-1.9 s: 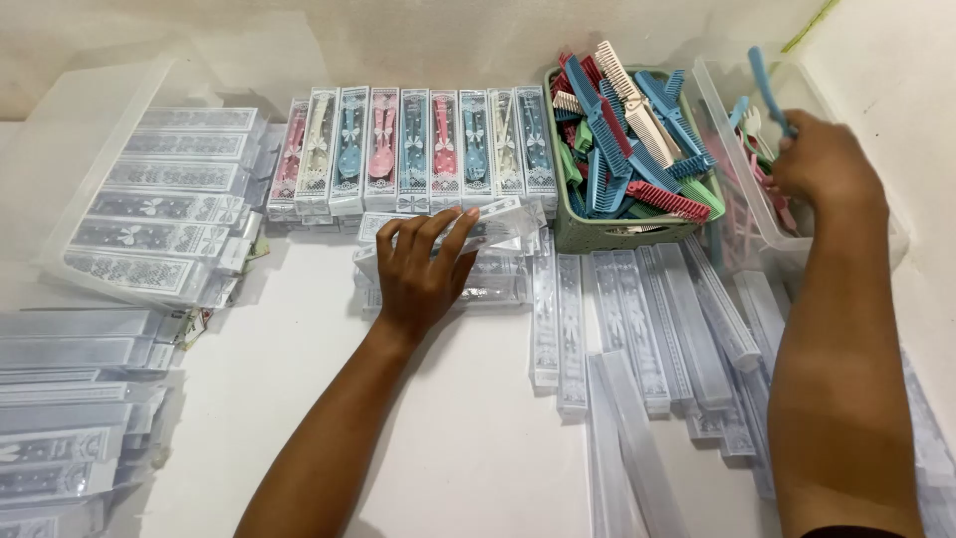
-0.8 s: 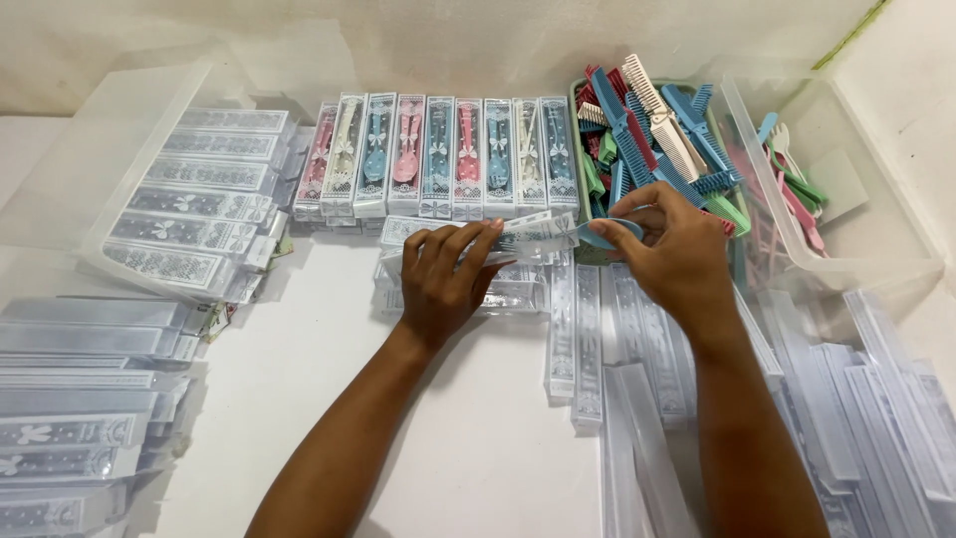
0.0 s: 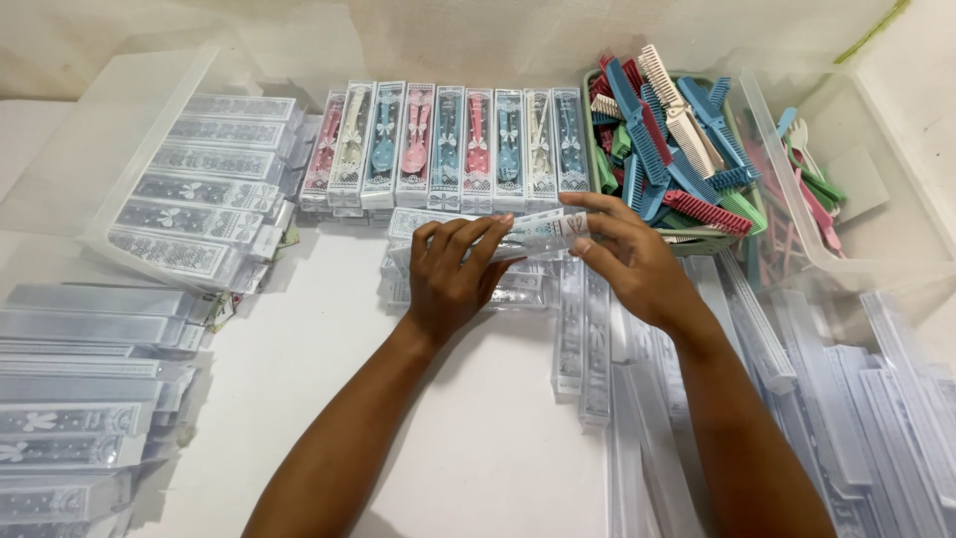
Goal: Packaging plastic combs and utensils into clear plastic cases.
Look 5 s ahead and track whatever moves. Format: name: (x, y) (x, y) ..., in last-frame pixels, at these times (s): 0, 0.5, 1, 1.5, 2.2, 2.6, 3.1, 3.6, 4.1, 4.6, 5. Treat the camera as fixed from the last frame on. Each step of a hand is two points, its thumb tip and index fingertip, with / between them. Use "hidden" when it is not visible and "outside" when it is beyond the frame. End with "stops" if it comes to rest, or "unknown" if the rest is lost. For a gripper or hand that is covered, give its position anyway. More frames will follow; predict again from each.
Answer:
clear plastic case with bow print: (490, 241) (489, 236) (500, 241) (529, 224) (522, 234) (534, 232) (551, 236) (523, 237) (504, 234) stops
blue plastic spoon: (493, 241) (492, 239) (500, 242) (511, 229) (514, 237) (514, 233) (524, 249) (508, 240) hidden hidden hidden
left hand: (519, 255)/(505, 217) (521, 253)/(501, 211) (526, 258)/(505, 225) (513, 242)/(493, 198) (494, 247)/(497, 206) (517, 250)/(502, 211) (538, 261)/(519, 211) (517, 245)/(505, 212) (509, 243)/(494, 213) stops
right hand: (576, 247)/(559, 228) (571, 228)/(598, 198) (569, 250)/(582, 208) (600, 212)/(633, 173) (596, 221)/(599, 216) (568, 233)/(640, 154) (566, 231)/(588, 191) (553, 244)/(585, 185) (790, 217)/(782, 213) (830, 196)/(851, 195) (789, 159)/(821, 119)

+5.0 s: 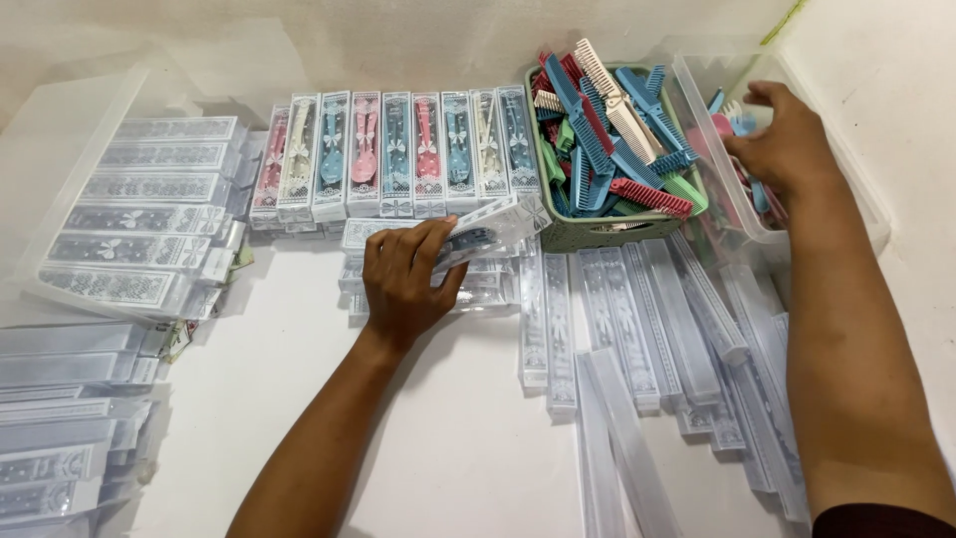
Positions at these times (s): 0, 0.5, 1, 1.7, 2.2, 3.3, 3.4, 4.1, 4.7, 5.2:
blue plastic chopstick: hidden hidden hidden (680, 152) (647, 188) (601, 191) (593, 187) (500, 224) hidden hidden
right hand: (725, 144)/(751, 103) (703, 161)/(702, 113) (748, 160)/(762, 153) (615, 183)/(610, 183) (590, 191)/(565, 211) (567, 201)/(619, 165) (592, 189)/(612, 156) (575, 206)/(547, 222) (584, 204)/(553, 211) (571, 204)/(539, 225)

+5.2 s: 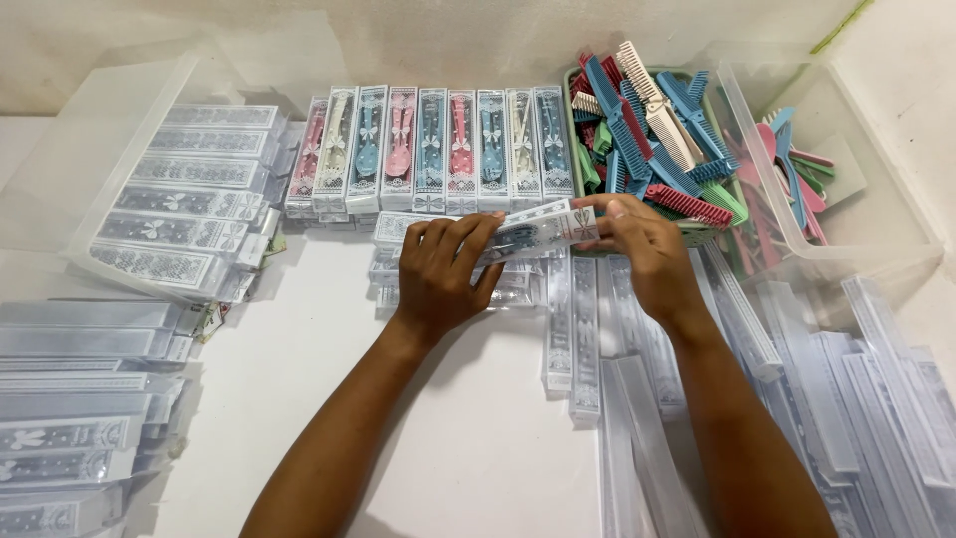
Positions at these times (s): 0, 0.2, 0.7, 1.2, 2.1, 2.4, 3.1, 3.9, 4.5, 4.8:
right hand: (610, 207)/(574, 227) (628, 196)/(588, 224) (626, 202)/(587, 209) (784, 104)/(773, 61) (813, 176)/(815, 179) (822, 200)/(828, 192) (795, 186)/(772, 156) (763, 168)/(754, 149) (751, 165)/(758, 176) (741, 163)/(744, 169)

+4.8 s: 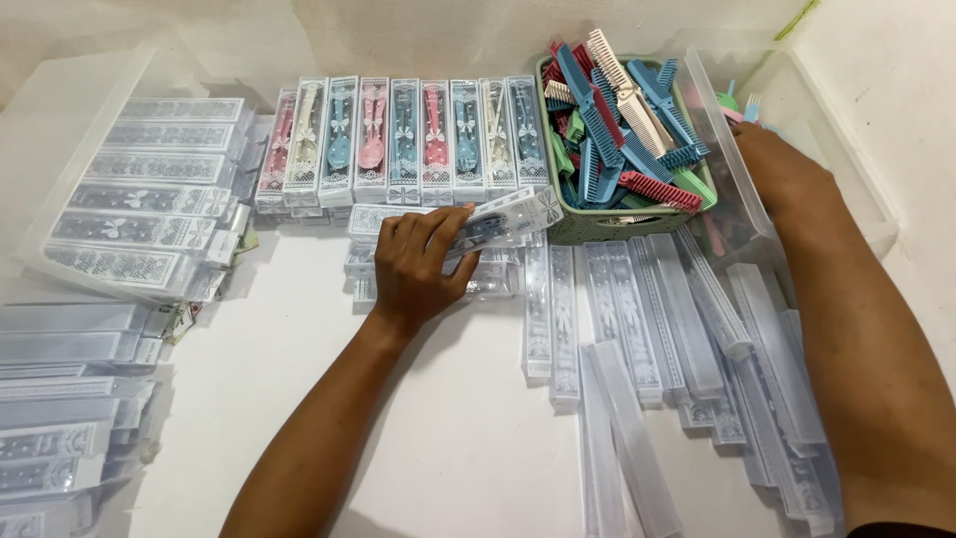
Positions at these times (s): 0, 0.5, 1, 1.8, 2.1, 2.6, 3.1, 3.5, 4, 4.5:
blue plastic chopstick: hidden (779, 94) (669, 161) (597, 202) (604, 175) (602, 216) (595, 212) (596, 203) (548, 223) (563, 223)
right hand: (713, 149)/(716, 154) (822, 50)/(825, 56) (704, 100)/(726, 98) (603, 185)/(606, 183) (618, 199)/(587, 167) (607, 228)/(576, 210) (609, 219)/(589, 205) (637, 193)/(603, 196) (592, 219)/(572, 217) (604, 222)/(590, 204)

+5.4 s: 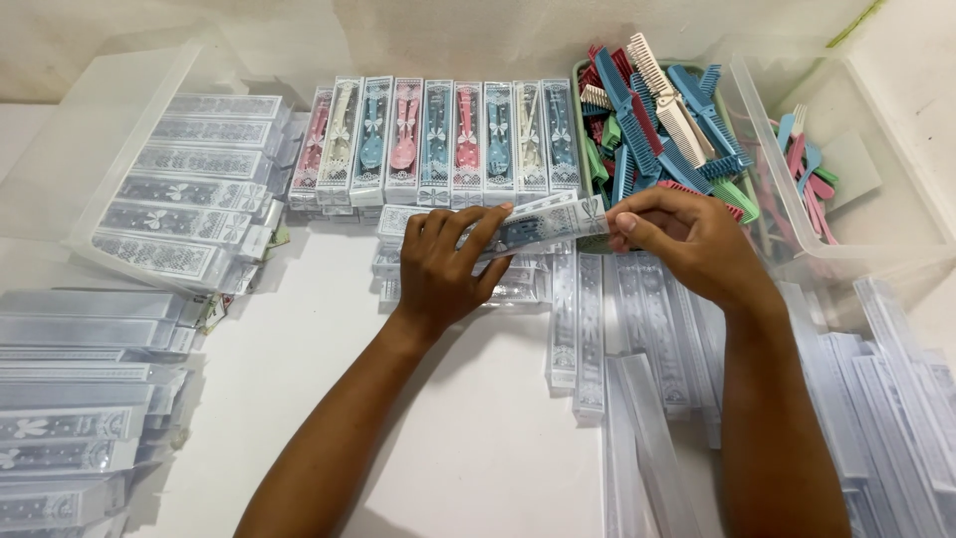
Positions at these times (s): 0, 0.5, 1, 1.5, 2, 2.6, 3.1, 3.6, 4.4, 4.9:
clear plastic case with bow print: (509, 232) (513, 233) (505, 243) (515, 139) (536, 99) (308, 135) (315, 130) stops
left hand: (509, 249)/(503, 204) (507, 253)/(506, 205) (518, 268)/(520, 214) (563, 265)/(535, 202) (485, 215)/(505, 189) (292, 181)/(298, 166) (293, 214)/(309, 175) (483, 252)/(484, 209) (505, 244)/(500, 219) (500, 242)/(499, 228)
right hand: (623, 222)/(613, 218) (605, 217)/(592, 230) (594, 238)/(584, 186) (577, 242)/(585, 227) (572, 238)/(566, 225) (628, 201)/(627, 190) (626, 207)/(624, 195) (623, 206)/(620, 196) (599, 226)/(585, 219) (568, 259)/(583, 230)

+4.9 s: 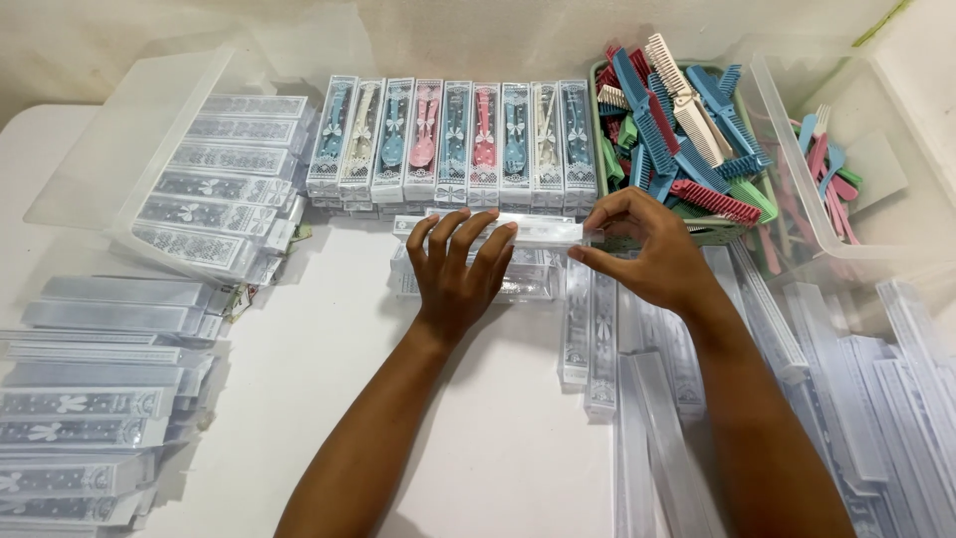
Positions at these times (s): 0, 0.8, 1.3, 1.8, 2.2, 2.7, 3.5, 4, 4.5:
pink plastic spoon: hidden hidden hidden hidden hidden hidden (841, 123) (728, 120) (665, 171)
left hand: (508, 238)/(506, 224) (502, 234)/(497, 242) (541, 249)/(511, 205) (542, 250)/(516, 207) (542, 244)/(515, 202) (540, 246)/(518, 205) (539, 245)/(522, 202) (533, 244)/(514, 203) (525, 235)/(493, 191)
right hand: (576, 255)/(591, 226) (574, 252)/(593, 247) (574, 257)/(582, 230) (576, 239)/(580, 227) (575, 240)/(600, 235) (883, 94)/(882, 86) (829, 108)/(858, 98) (832, 109)/(857, 93) (728, 149)/(743, 135)

